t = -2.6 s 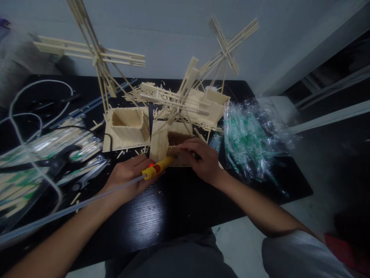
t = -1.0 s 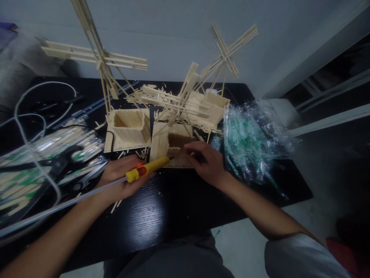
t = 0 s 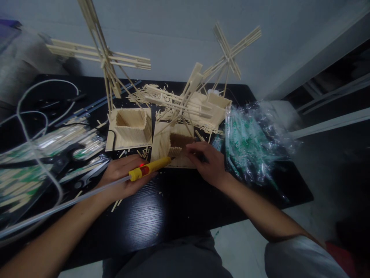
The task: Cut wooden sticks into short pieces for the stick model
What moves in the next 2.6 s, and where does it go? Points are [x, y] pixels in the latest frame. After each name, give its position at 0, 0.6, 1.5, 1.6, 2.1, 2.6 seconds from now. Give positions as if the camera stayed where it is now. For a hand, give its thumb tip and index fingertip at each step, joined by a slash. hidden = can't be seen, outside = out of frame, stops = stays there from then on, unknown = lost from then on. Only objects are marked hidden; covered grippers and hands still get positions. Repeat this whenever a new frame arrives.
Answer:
few long bare wooden sticks: [201, 137] [201, 137] [201, 137] [201, 137] [211, 154] [217, 148]
left hand: [153, 173]/[147, 174] [153, 172]/[147, 173] [152, 175]/[145, 178] stops
right hand: [188, 152]/[185, 148] [190, 152]/[190, 151] [230, 132]/[233, 124] [227, 138]/[227, 134] [215, 158]/[206, 155] [217, 152]/[214, 139]

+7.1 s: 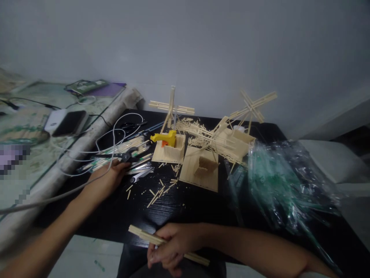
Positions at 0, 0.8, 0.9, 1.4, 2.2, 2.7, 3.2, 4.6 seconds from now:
few long bare wooden sticks: [168, 246] [168, 246] [168, 245] [168, 245] [168, 245] [168, 249] [168, 265] [169, 263]
bundle of plastic-wrapped chopsticks: hidden [119, 157] [120, 157] [123, 156] [119, 156] [133, 192] [145, 193] [156, 177]
right hand: [151, 271]/[152, 267] [150, 272]/[151, 267] [151, 272]/[152, 267] [151, 273]/[152, 267] [152, 274]/[153, 270] outside outside outside

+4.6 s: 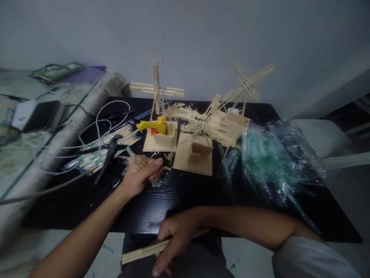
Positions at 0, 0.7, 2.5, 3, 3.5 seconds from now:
few long bare wooden sticks: [165, 246] [165, 240] [178, 211] stops
bundle of plastic-wrapped chopsticks: [144, 168] [150, 172] [148, 177] [157, 171] [153, 172]
right hand: outside/[170, 274] outside/[154, 275] [133, 189]/[139, 169] [136, 170]/[143, 190] [136, 167]/[143, 187]

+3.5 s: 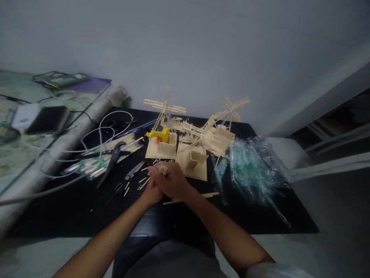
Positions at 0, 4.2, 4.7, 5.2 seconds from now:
right hand: [148, 168]/[152, 186] [138, 175]/[150, 182] stops

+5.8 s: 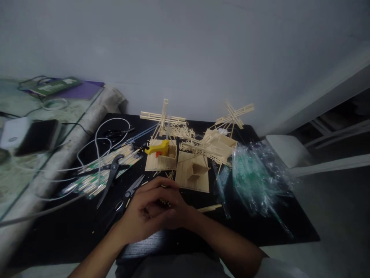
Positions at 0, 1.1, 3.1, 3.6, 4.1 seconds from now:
bundle of plastic-wrapped chopsticks: [164, 204] [163, 202] [137, 210] [131, 201] [138, 198]
left hand: [174, 210]/[177, 205] [172, 204]/[175, 205] [147, 197]/[169, 208] [113, 174]/[133, 202] [103, 165]/[104, 199]

